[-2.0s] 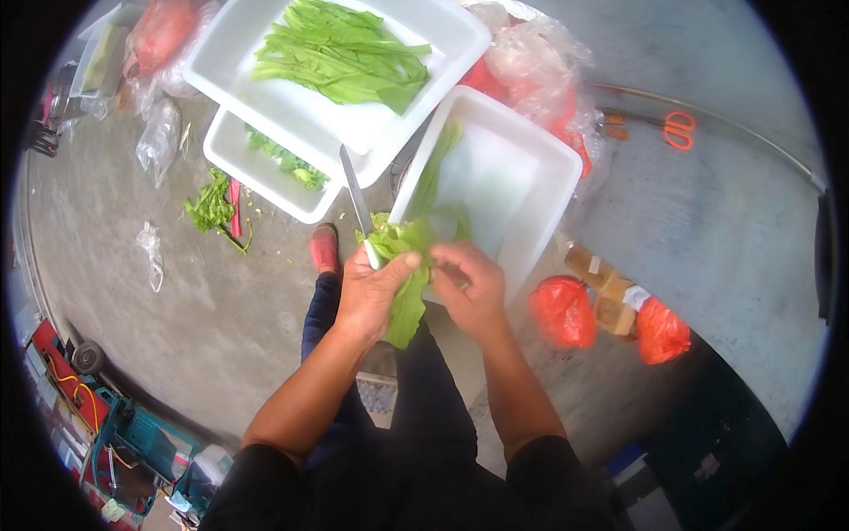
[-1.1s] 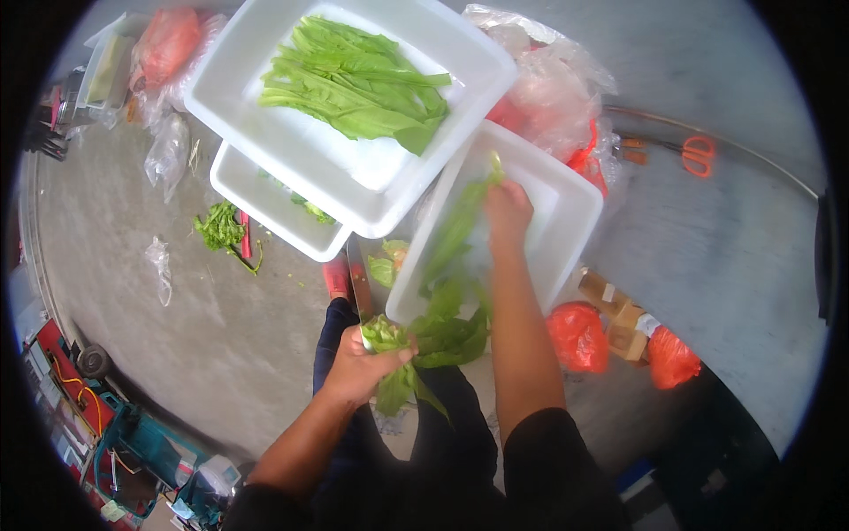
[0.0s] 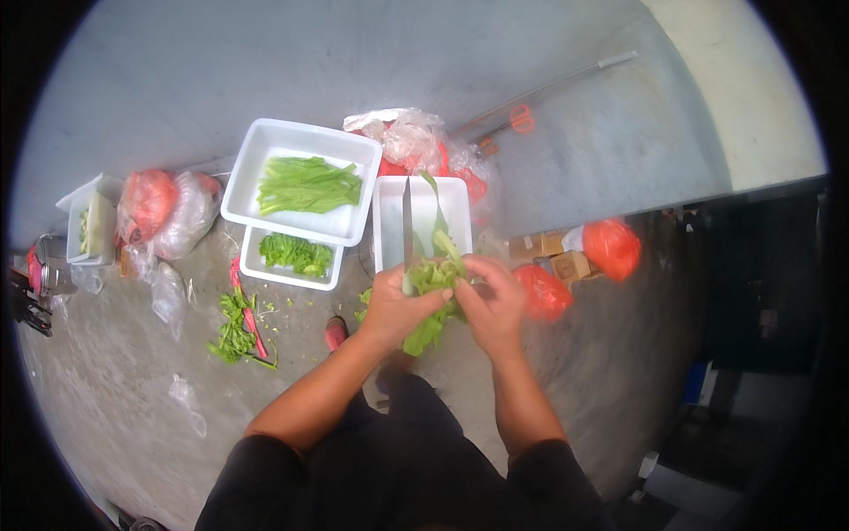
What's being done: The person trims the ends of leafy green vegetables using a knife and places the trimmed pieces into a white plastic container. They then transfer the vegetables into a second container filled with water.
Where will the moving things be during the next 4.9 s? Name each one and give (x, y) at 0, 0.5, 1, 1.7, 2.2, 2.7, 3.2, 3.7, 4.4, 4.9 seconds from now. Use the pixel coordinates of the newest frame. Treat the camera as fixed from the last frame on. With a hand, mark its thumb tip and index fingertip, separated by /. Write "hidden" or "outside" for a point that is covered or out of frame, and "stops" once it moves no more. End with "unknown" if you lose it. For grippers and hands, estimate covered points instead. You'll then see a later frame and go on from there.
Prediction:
knife with pale handle: (407, 232) (432, 287) (460, 306) (460, 307) (462, 316) (398, 341) (306, 332) (293, 371) (265, 396) (243, 410)
bunch of long light-green leaves: (431, 289) (461, 358) (480, 392) (473, 374) (471, 386) (446, 379) (371, 373) (324, 363) (288, 373) (255, 386)
long light-green leaf: (444, 243) (490, 323) (492, 378) hidden hidden hidden hidden hidden hidden hidden
left hand: (448, 293)/(446, 267) (467, 349)/(473, 325) (490, 364)/(491, 346) (492, 366)/(492, 347) (487, 374)/(487, 358) (442, 368)/(423, 353) (347, 368)/(333, 361) (275, 401)/(273, 393) (263, 422)/(262, 413) (248, 417)/(244, 407)
right hand: (459, 284)/(461, 262) (485, 361)/(490, 332) (507, 388)/(515, 369) (495, 376)/(502, 361) (462, 406)/(476, 315) (425, 383)/(423, 339) (347, 380)/(348, 357) (294, 376)/(292, 353) (274, 389)/(268, 362) (245, 405)/(246, 392)

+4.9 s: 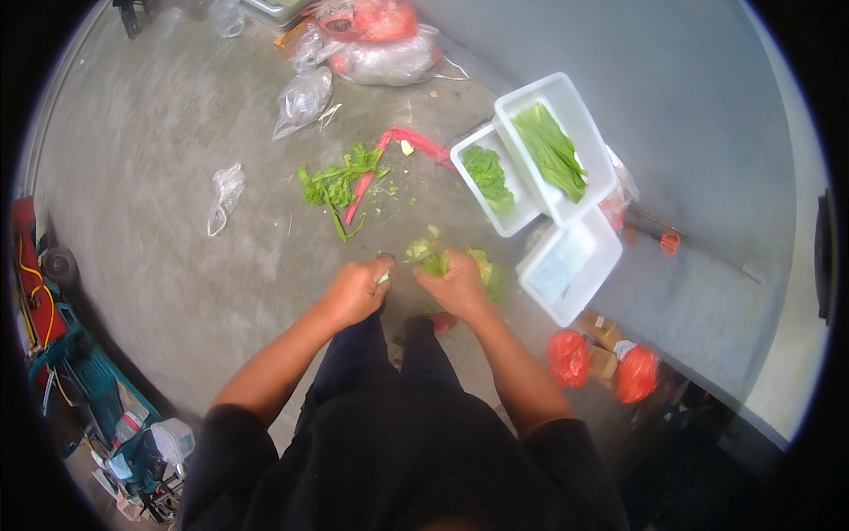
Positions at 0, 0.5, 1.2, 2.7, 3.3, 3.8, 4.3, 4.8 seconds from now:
knife with pale handle: (389, 272) (361, 272) (355, 262) (358, 262) (280, 230) (480, 308) (559, 334) (315, 318)
bunch of long light-green leaves: (448, 265) (394, 266) (391, 261) (399, 272) (458, 257) (575, 313) (597, 330) (516, 312)
left hand: (387, 283)/(393, 271) (355, 281)/(352, 282) (342, 273)/(344, 272) (353, 274)/(356, 268) (298, 247)/(295, 248) (480, 313)/(484, 302) (522, 346)/(537, 334) (327, 321)/(325, 318)
right hand: (417, 274)/(423, 262) (380, 277)/(378, 265) (384, 276)/(370, 241) (383, 271)/(372, 245) (425, 272)/(425, 249) (534, 317)/(541, 298) (550, 334)/(559, 312) (465, 327)/(461, 307)

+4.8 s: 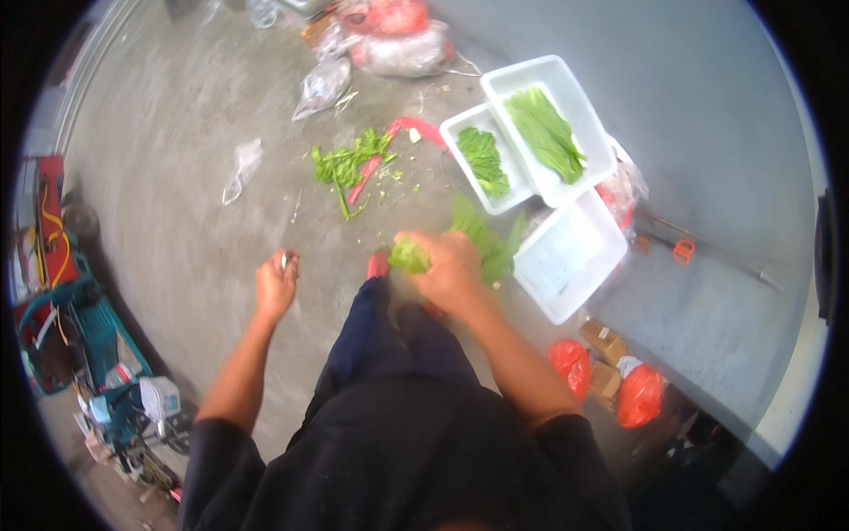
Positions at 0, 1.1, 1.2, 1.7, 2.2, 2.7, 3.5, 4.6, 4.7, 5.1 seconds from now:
knife with pale handle: (285, 259) (340, 238) (362, 236) (348, 205) (369, 187) (373, 186) (359, 199) (349, 186) (336, 189) (372, 184)
bunch of long light-green leaves: (458, 247) (623, 225) (622, 175) (550, 132) (539, 136) (550, 121) stops
left hand: (296, 264)/(294, 262) (344, 244)/(337, 243) (363, 242)/(356, 242) (352, 210)/(347, 215) (364, 203)/(360, 208) (368, 203)/(365, 205) (353, 220)/(353, 224) (348, 198)/(346, 202) (330, 207)/(325, 214) (367, 199)/(362, 204)
right hand: (410, 268)/(404, 240) (608, 191)/(616, 192) (602, 145)/(615, 147) (524, 153)/(542, 134) (529, 161)/(545, 130) (505, 118)/(506, 113) (446, 94)/(448, 86) (581, 169)/(579, 168) (583, 170)/(581, 169) (555, 145)/(555, 139)

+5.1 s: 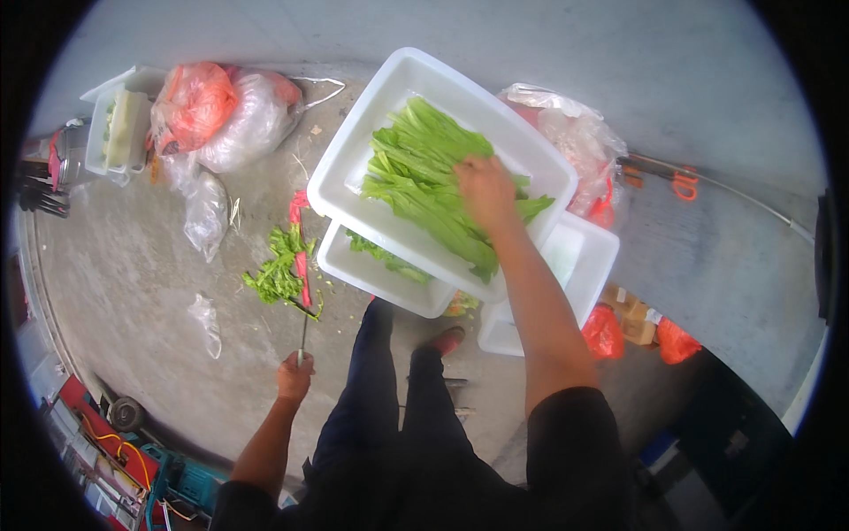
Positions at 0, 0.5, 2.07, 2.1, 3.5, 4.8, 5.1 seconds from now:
knife with pale handle: (304, 337) (303, 336) (309, 339) (310, 339) (304, 325) (352, 310) (319, 291)
long light-green leaf: hidden hidden hidden hidden (469, 235) (371, 319) (365, 321)
left hand: (309, 360)/(309, 363) (307, 364)/(308, 367) (312, 365)/(313, 367) (314, 364)/(314, 367) (313, 353)/(315, 358) (337, 340)/(329, 315) (323, 303)/(320, 301)
right hand: (472, 177)/(468, 165) (458, 198)/(457, 172) (478, 214)/(478, 200) (481, 210)/(480, 197) (462, 221)/(461, 198) (389, 308)/(390, 299) (387, 317)/(387, 307)

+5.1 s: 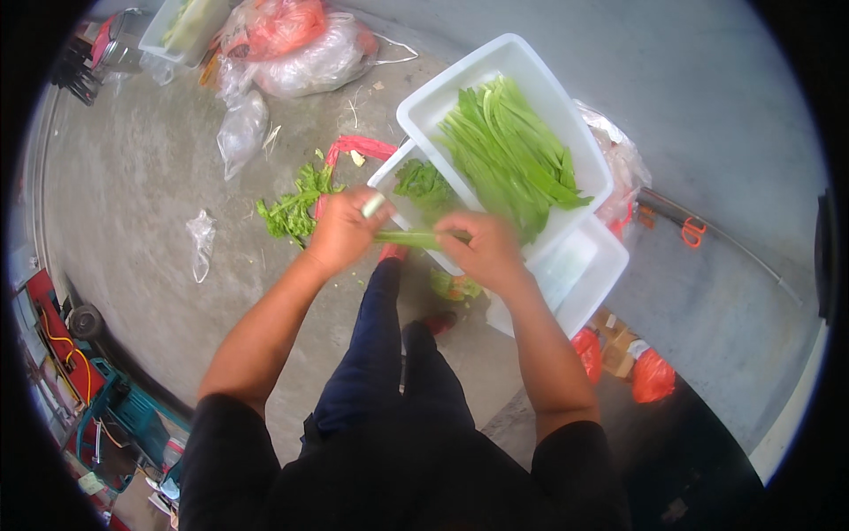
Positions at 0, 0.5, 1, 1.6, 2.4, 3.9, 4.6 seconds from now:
knife with pale handle: (387, 196) (238, 231) (271, 234) (425, 297) (490, 303) (475, 339) (486, 309)
long light-green leaf: (422, 239) (506, 188) hidden hidden hidden hidden hidden
empty white plastic tub: (560, 276) (560, 276) (560, 276) (542, 272) (547, 272) (616, 293) (536, 175)
left hand: (387, 209)/(383, 208) (248, 259)/(244, 253) (273, 257)/(270, 259) (411, 316)/(406, 314) (482, 315)/(477, 302) (467, 358)/(460, 363) (414, 333)/(409, 317)
right hand: (446, 239)/(446, 232) (523, 181)/(524, 171) (517, 242)/(522, 233) (523, 337)/(519, 339) (532, 338)/(528, 337) (573, 368)/(572, 362) (447, 248)/(433, 229)

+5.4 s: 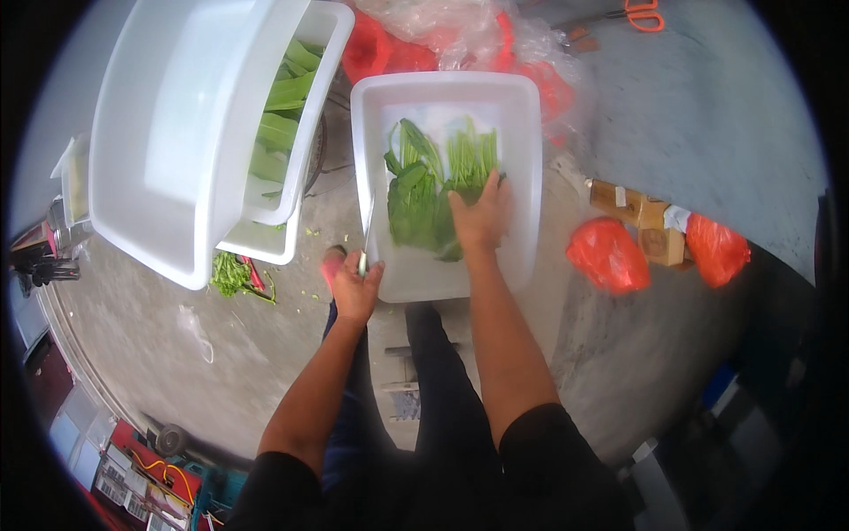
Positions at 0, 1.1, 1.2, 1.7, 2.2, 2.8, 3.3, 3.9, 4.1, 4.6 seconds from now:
knife with pale handle: (366, 239) (414, 320) (398, 315) (373, 255) (373, 235) (374, 210) stops
white plastic tub of dark greens: (447, 186) (492, 240) (488, 214) (466, 173) (475, 177) (472, 171) stops
single dark-green leaf with stem: hidden hidden hidden hidden hidden hidden (462, 108) (380, 200) (340, 268) (258, 300)
left hand: (379, 266)/(366, 256) (404, 341)/(402, 334) (400, 335)/(399, 324) (381, 268)/(377, 248) (380, 210)/(384, 188) (439, 185)/(444, 170) (451, 129)/(445, 128) (390, 243)/(392, 242) (339, 308)/(340, 306) (263, 338)/(253, 326)
right hand: (457, 196)/(496, 176) (595, 232)/(598, 208) (584, 172)/(581, 142) (517, 220)/(523, 205) (549, 230)/(558, 210) (462, 203)/(468, 185) (470, 204)/(475, 198) (454, 179)/(463, 169) (426, 172)/(447, 157) (461, 183)/(480, 162)

